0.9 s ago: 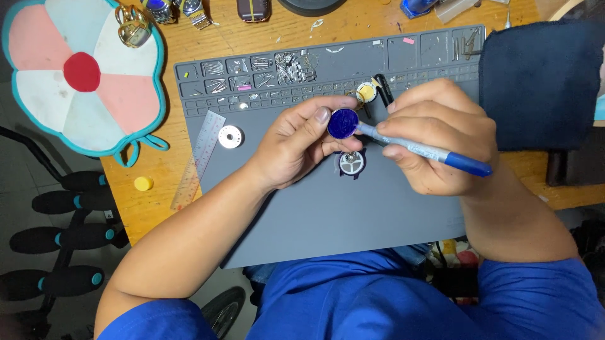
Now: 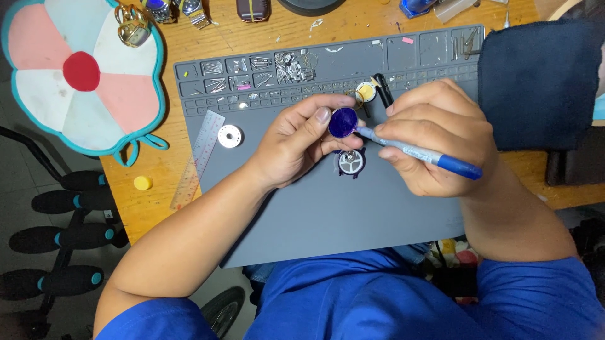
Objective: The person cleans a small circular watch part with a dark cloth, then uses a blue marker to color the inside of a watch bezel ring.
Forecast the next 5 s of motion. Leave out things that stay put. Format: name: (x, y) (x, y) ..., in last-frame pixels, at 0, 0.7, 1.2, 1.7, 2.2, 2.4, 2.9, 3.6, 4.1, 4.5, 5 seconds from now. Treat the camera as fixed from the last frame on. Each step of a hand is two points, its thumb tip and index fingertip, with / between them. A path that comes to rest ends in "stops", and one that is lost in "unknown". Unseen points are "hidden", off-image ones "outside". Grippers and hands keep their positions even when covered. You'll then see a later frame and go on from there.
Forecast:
blue and gray marker: (418, 153) (419, 147) (425, 140) (424, 145) (418, 152) (415, 156) (414, 158) (414, 146) stops

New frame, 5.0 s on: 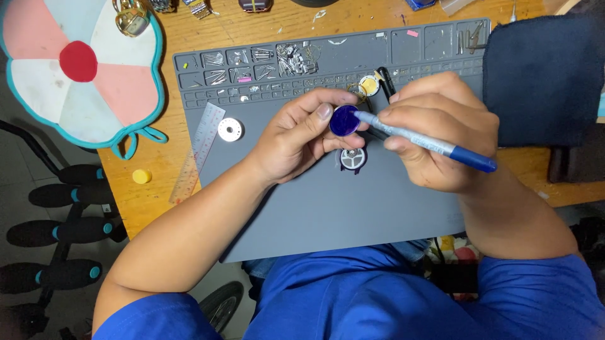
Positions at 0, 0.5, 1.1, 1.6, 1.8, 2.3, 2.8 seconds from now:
blue and gray marker: (423, 141) (419, 149) (417, 153) (411, 156) (422, 144) (418, 152) (416, 149)
right hand: (387, 143)/(383, 120) (383, 148)/(378, 127) (380, 153)/(375, 132) (377, 158)/(371, 135) (383, 151)/(377, 125) (382, 155)/(374, 132) (382, 152)/(375, 129)

